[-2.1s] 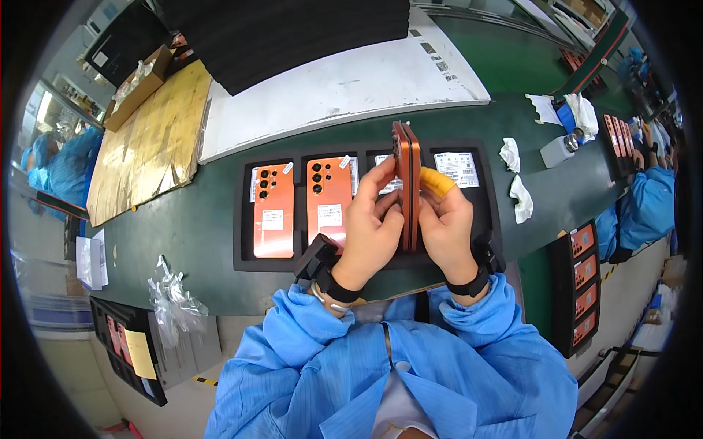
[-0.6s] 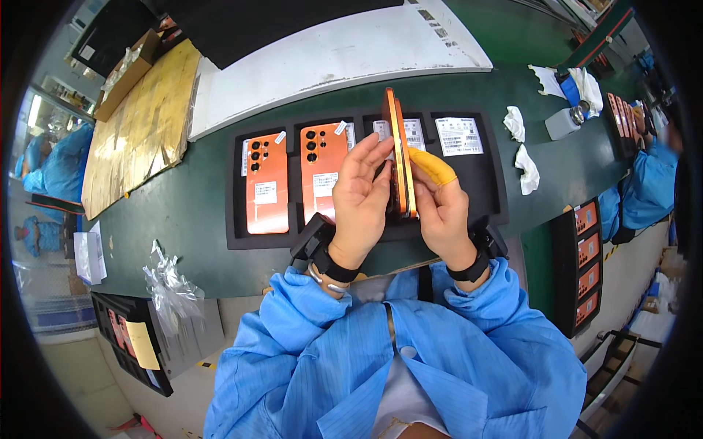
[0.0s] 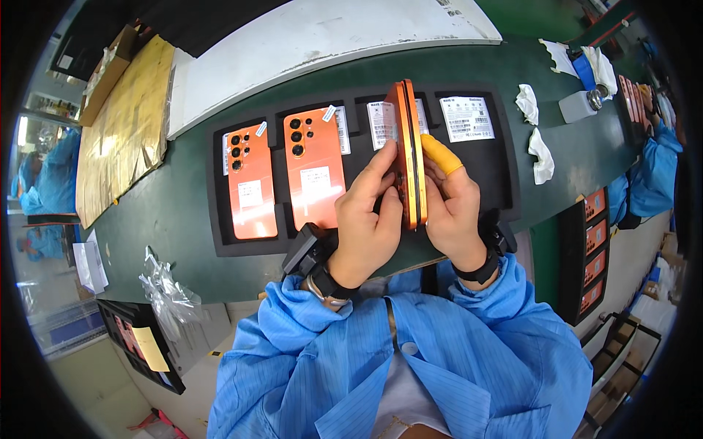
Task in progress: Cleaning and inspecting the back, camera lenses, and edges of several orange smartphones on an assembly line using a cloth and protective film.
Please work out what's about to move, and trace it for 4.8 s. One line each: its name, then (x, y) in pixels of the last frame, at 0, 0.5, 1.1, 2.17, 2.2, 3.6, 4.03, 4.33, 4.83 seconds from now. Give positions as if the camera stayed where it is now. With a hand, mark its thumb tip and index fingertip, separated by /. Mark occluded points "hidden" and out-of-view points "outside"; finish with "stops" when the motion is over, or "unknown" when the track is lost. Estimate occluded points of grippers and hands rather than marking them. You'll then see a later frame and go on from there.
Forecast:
orange smartphone: (404, 155) (403, 157) (415, 164) (410, 182) (410, 183) (392, 131) (397, 120) (404, 128) (404, 128)
orange smartphone: (416, 153) (415, 156) (433, 163) (426, 183) (426, 185) (462, 117) (466, 109) (465, 116) (465, 116)
left hand: (390, 189)/(388, 143) (381, 196)/(387, 136) (391, 210)/(391, 153) (402, 221)/(379, 137) (402, 220)/(375, 132) (374, 165)/(410, 155) (372, 141)/(383, 99) (381, 153)/(390, 113) (349, 188)/(348, 175)
right hand: (424, 175)/(423, 137) (421, 182)/(421, 144) (440, 197)/(453, 147) (424, 226)/(434, 178) (427, 226)/(434, 177) (480, 180)/(475, 165) (478, 161)/(486, 145) (476, 168)/(480, 158) (476, 158)/(479, 151)

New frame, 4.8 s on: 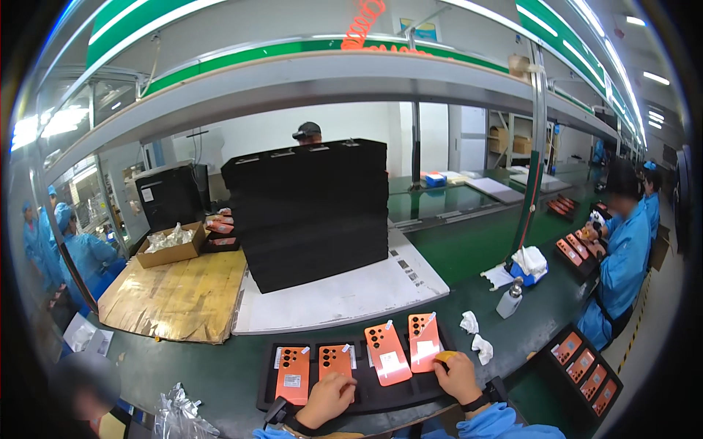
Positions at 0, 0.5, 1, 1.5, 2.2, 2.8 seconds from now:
left hand: (354, 389)/(354, 383) (357, 399)/(351, 398) (354, 411)/(352, 407) (351, 417)/(352, 410) outside outside
right hand: (436, 364)/(438, 361) (439, 363)/(441, 358) (442, 364)/(443, 360) (446, 359)/(446, 355) (398, 382)/(369, 379) (348, 396)/(335, 391)

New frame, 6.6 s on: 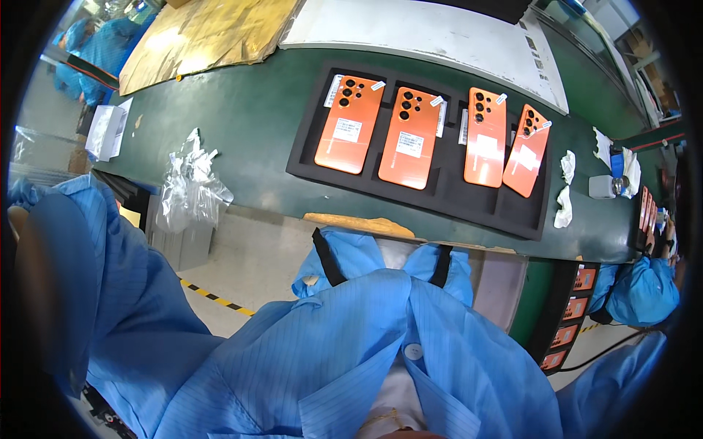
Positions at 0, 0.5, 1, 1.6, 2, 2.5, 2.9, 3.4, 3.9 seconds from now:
orange smartphone: (349, 124) (349, 124) (349, 124) (349, 124) (361, 110) (338, 101) (401, 100) (436, 131) (426, 131)
orange smartphone: (410, 137) (410, 137) (410, 137) (410, 137) (416, 122) (423, 131) (441, 135) (447, 132) (435, 132)
right hand: (491, 184)/(496, 155) (571, 201)/(583, 172) (644, 190)/(664, 159) (382, 151)/(411, 117) (383, 149)/(405, 111) (414, 142)/(441, 97) (441, 149)/(449, 125) (449, 146)/(444, 128) (437, 155)/(437, 134)

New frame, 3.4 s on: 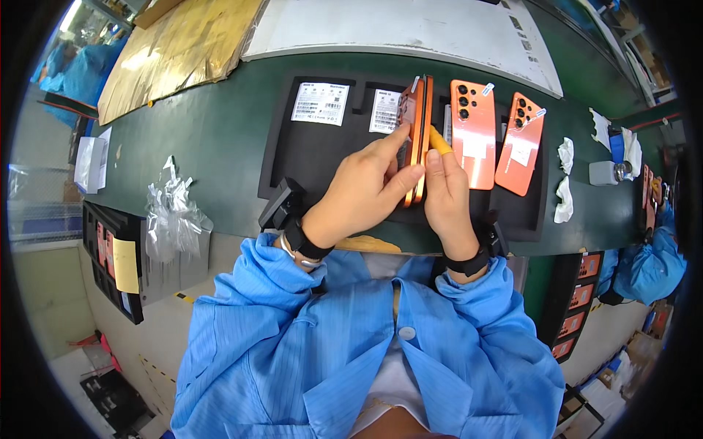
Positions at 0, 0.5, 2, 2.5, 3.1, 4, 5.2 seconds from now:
orange smartphone: (411, 138) (402, 142) (421, 133) (411, 120) (400, 136) (402, 119) (384, 162)
orange smartphone: (424, 138) (413, 143) (438, 130) (427, 122) (412, 136) (420, 117) (399, 161)
left hand: (414, 171)/(405, 126) (405, 221)/(398, 131) (392, 170)/(401, 129) (383, 145)/(384, 95) (379, 160)/(384, 122) (373, 161)/(376, 113) (409, 204)/(399, 109)
right hand: (431, 149)/(424, 128) (418, 161)/(416, 136) (432, 161)/(436, 129) (437, 140)/(446, 101) (417, 161)/(429, 124) (420, 176)/(429, 128) (374, 204)/(414, 128)

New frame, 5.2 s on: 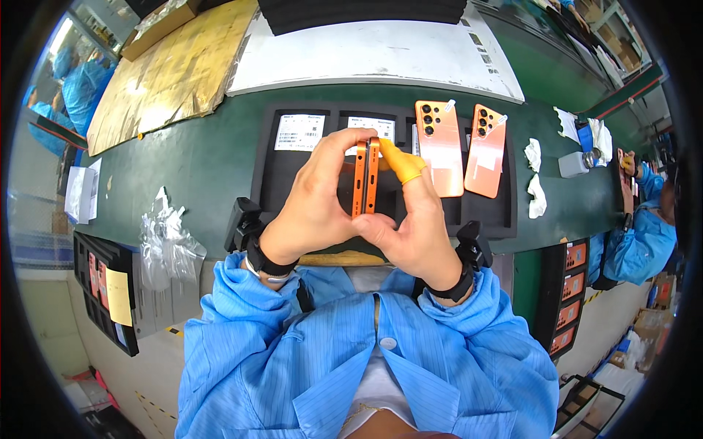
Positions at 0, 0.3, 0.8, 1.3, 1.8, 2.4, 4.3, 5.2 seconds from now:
orange smartphone: (359, 179) (359, 187) (314, 158) (304, 121) (302, 130) stops
orange smartphone: (372, 177) (373, 182) (414, 174) (369, 130) (361, 140) stops
left hand: (385, 214)/(368, 132) (381, 216)/(369, 137) (319, 166)/(307, 116) (304, 155)/(332, 148) (284, 169)/(313, 156) (363, 205)/(371, 185) (345, 199)/(357, 186) (346, 197)/(357, 186)
right hand: (353, 216)/(382, 147) (367, 207)/(386, 146) (446, 179)/(444, 155) (383, 172)/(373, 145) (394, 193)/(398, 171) (486, 184)/(498, 171) (478, 178)/(487, 167) (481, 177)/(488, 167)

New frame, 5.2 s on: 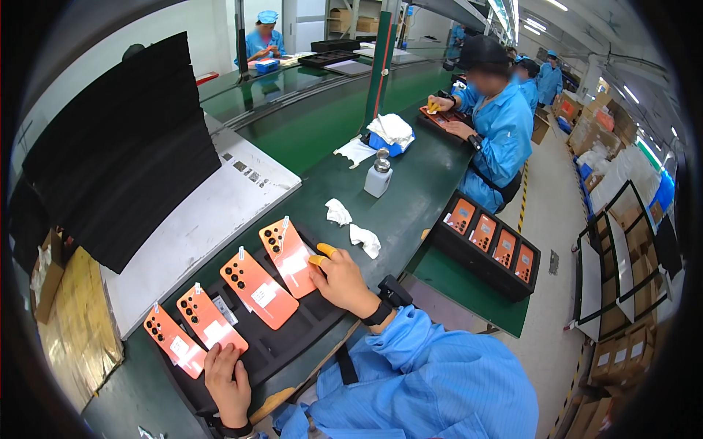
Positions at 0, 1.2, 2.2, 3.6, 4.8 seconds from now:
right hand: (312, 271)/(311, 259) (313, 271)/(312, 258) (322, 266)/(321, 252) (298, 275)/(288, 261) (303, 241)/(298, 235)

